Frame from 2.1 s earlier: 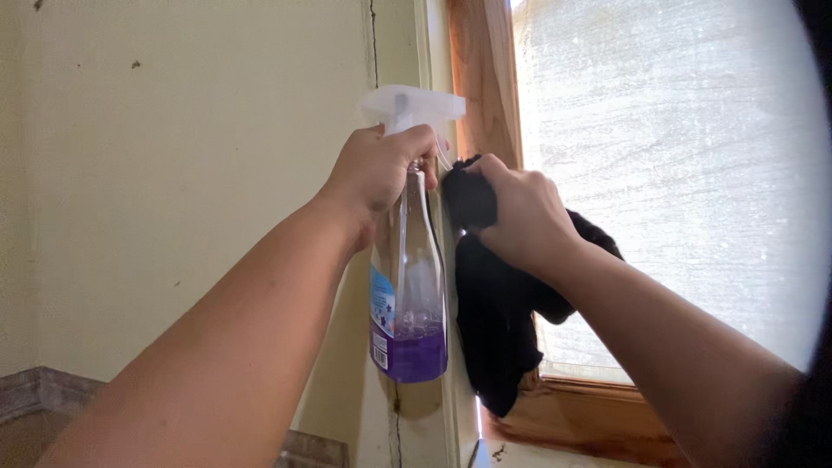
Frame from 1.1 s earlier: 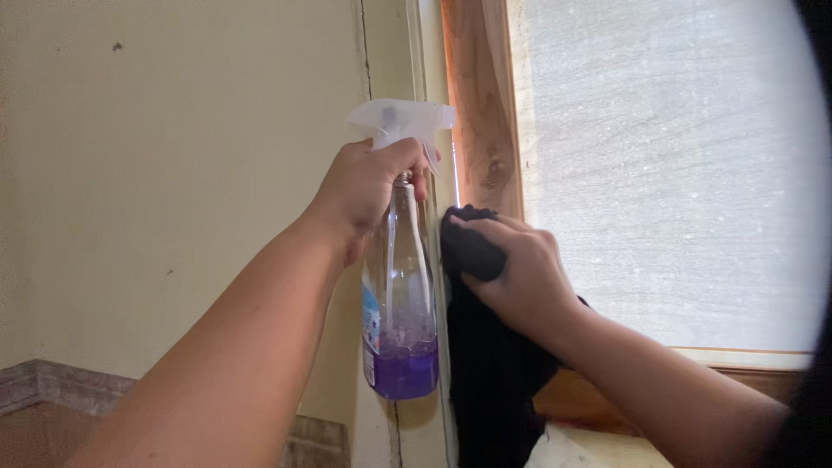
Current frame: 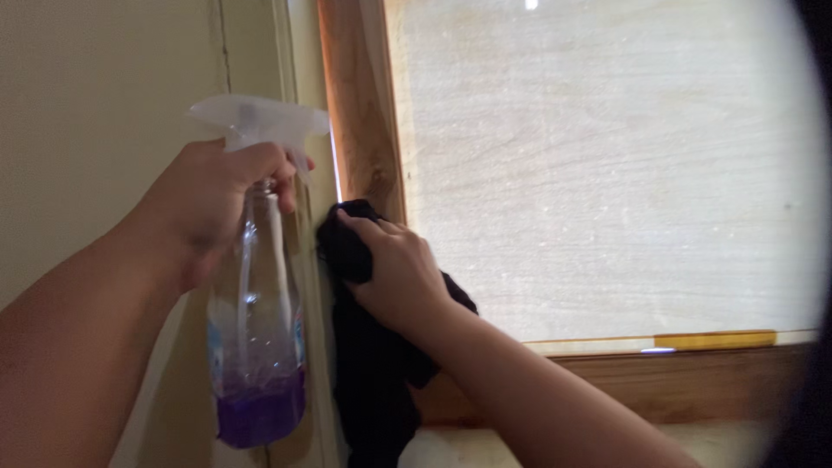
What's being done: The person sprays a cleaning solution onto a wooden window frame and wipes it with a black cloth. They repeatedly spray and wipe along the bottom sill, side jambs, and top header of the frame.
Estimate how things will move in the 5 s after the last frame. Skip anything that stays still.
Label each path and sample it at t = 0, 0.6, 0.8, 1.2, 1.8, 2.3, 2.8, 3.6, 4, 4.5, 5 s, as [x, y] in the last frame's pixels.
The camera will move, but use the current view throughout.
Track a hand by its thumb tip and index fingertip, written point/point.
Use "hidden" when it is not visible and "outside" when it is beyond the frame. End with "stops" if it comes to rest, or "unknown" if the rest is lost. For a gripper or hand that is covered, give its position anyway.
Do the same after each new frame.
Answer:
clear spray bottle with purple cleaner: [257, 281] [261, 264] [261, 260] [259, 260] [255, 265] [257, 310] [200, 385] outside outside [169, 402] [232, 235]
black cloth: [377, 331] [408, 429] [432, 381] [497, 361] [527, 409] [467, 451] [525, 446] [356, 205] [358, 323] [390, 245] [375, 111]
left hand: [284, 171]/[301, 179] [283, 164]/[296, 170] [283, 160]/[287, 169] [279, 165]/[282, 175] [276, 171]/[277, 185] [287, 216]/[298, 226] [240, 281]/[266, 275] [149, 353]/[179, 348] [177, 356]/[213, 347] [201, 311]/[227, 303] [234, 130]/[262, 136]
right hand: [347, 277]/[341, 215] [394, 430]/[358, 405] [416, 327]/[403, 334] [421, 358]/[390, 352] [457, 424]/[432, 415] [384, 467]/[357, 450] outside/[433, 426] [329, 176]/[285, 137] [354, 314]/[293, 291] [364, 195]/[302, 170] [360, 37]/outside

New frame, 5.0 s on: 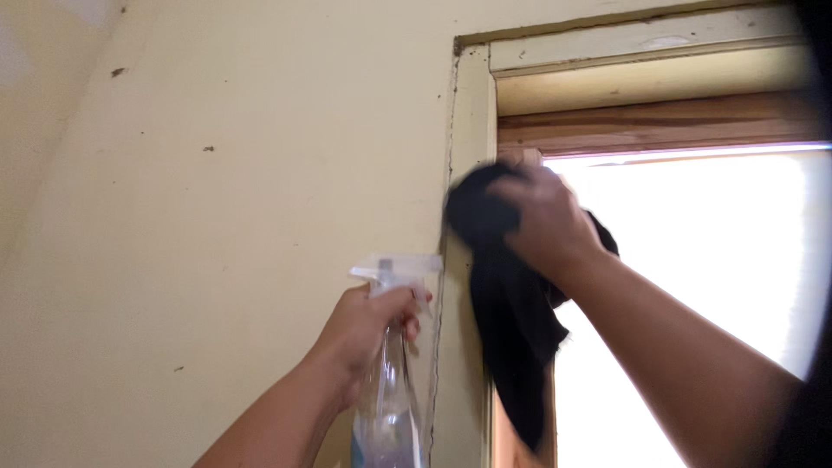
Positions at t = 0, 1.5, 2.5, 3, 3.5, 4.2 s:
clear spray bottle with purple cleaner: [387, 383] [411, 330] [392, 412] outside outside outside
black cloth: [514, 286] [525, 135] [615, 399] outside outside outside
left hand: [411, 298]/[426, 302] [419, 321]/[428, 329] [419, 344]/[430, 356] [436, 406]/[452, 417] [422, 467]/outside outside
right hand: [510, 229]/[494, 189] [508, 79]/[500, 63] [610, 347]/[571, 329] [614, 440]/[585, 411] [657, 465]/[636, 431] outside/[762, 448]

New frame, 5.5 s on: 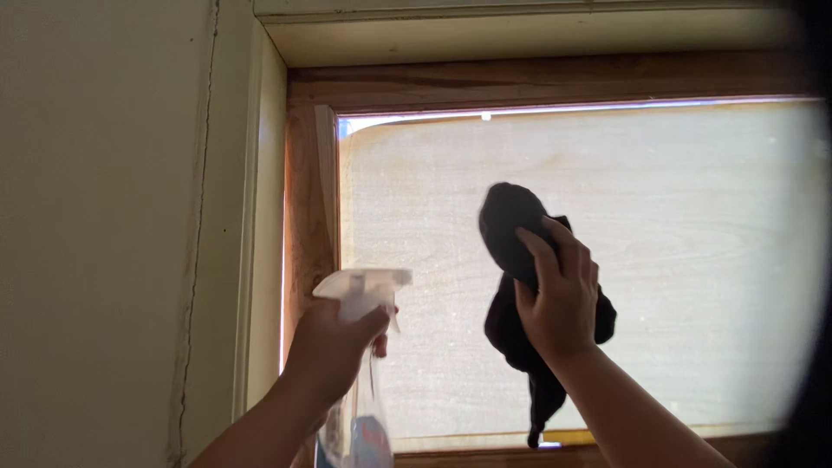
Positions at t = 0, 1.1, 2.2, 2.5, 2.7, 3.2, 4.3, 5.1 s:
clear spray bottle with purple cleaner: [356, 390] [341, 225] [249, 286] [255, 295] [251, 300] [240, 315] [219, 452] [219, 456]
black cloth: [533, 299] [526, 279] [366, 232] [378, 305] [393, 242] [364, 296] [362, 385] [354, 450]
left hand: [385, 310]/[389, 311] [342, 153]/[334, 159] [235, 213]/[252, 224] [234, 217]/[249, 228] [236, 219]/[249, 231] [240, 216]/[254, 236] [243, 349]/[252, 370] [241, 352]/[250, 373]
right hand: [519, 273]/[524, 235] [492, 277]/[499, 232] [305, 205]/[291, 174] [323, 307]/[290, 287] [345, 228]/[309, 196] [312, 263]/[291, 214] [301, 355]/[285, 308] [297, 440]/[269, 380]

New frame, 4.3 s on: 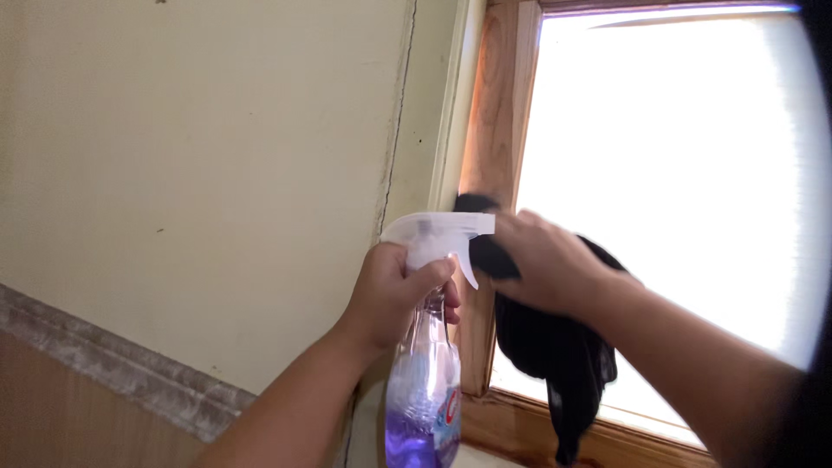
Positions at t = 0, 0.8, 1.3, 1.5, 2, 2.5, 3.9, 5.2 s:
clear spray bottle with purple cleaner: [424, 354] [422, 357] [421, 360] [420, 364] [422, 358] [434, 346] [466, 201] [432, 146]
black cloth: [553, 325] [539, 387] [558, 441] [606, 436] outside outside [627, 5] outside
left hand: [449, 263]/[453, 284] [446, 265]/[449, 286] [446, 265]/[445, 284] [445, 266]/[445, 283] [449, 268]/[449, 282] [471, 270]/[463, 284] [508, 111]/[498, 136] [452, 118]/[446, 144]
right hand: [488, 278]/[476, 227] [479, 358]/[457, 295] [498, 464]/[464, 430] [556, 464]/[528, 454] outside outside/[810, 317] outside outside

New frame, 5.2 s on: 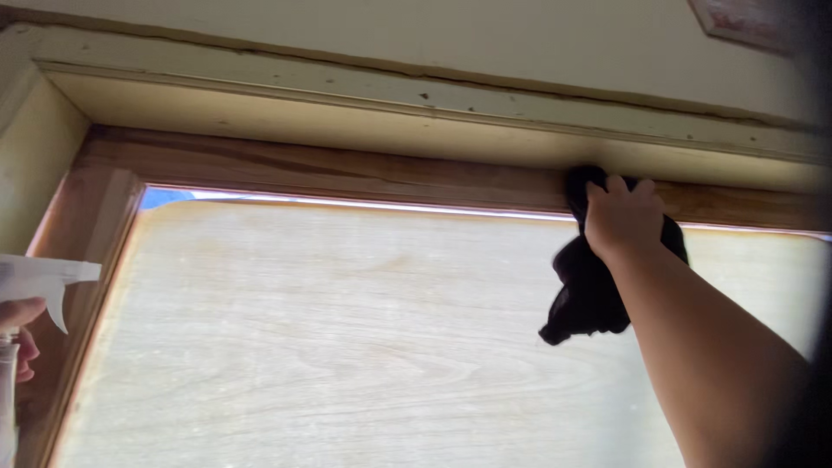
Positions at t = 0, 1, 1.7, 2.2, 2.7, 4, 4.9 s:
clear spray bottle with purple cleaner: [16, 351] [366, 379] [374, 338] [326, 376] [300, 397] [471, 338] [502, 259]
black cloth: [605, 260] [714, 290] [675, 334] [674, 386] [659, 405] [679, 249] [820, 252]
left hand: [60, 311]/[54, 345] [420, 285]/[386, 288] [425, 277]/[399, 271] [395, 285]/[382, 285] [371, 306]/[350, 301] [528, 254]/[500, 249] [537, 238]/[521, 243]
right hand: [600, 211]/[592, 186] [660, 237]/[645, 200] [628, 280]/[625, 235] [623, 330]/[604, 274] [618, 335]/[603, 280] [647, 197]/[622, 177] [772, 222]/[750, 191]

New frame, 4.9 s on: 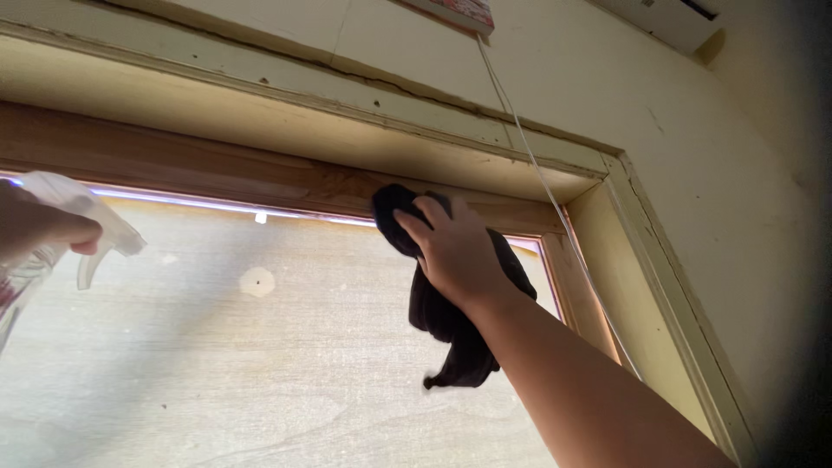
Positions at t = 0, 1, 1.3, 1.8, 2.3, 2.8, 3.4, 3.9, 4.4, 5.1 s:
clear spray bottle with purple cleaner: [33, 266] [87, 220] [90, 216] [165, 371] outside outside outside outside outside outside
black cloth: [452, 289] [584, 310] [611, 359] [670, 460] outside outside outside outside outside outside
left hand: [124, 239]/[111, 246] [148, 219]/[131, 224] [169, 221]/[153, 226] [288, 263]/[271, 269] [472, 387]/[442, 404] [438, 430]/[430, 455] [303, 437]/[290, 459] outside outside outside
right hand: [421, 251]/[396, 211] [570, 262]/[580, 258] [589, 298]/[595, 293] [638, 379]/[635, 365] [609, 434]/[608, 408] outside/[612, 448] [647, 436]/[621, 386] outside outside outside

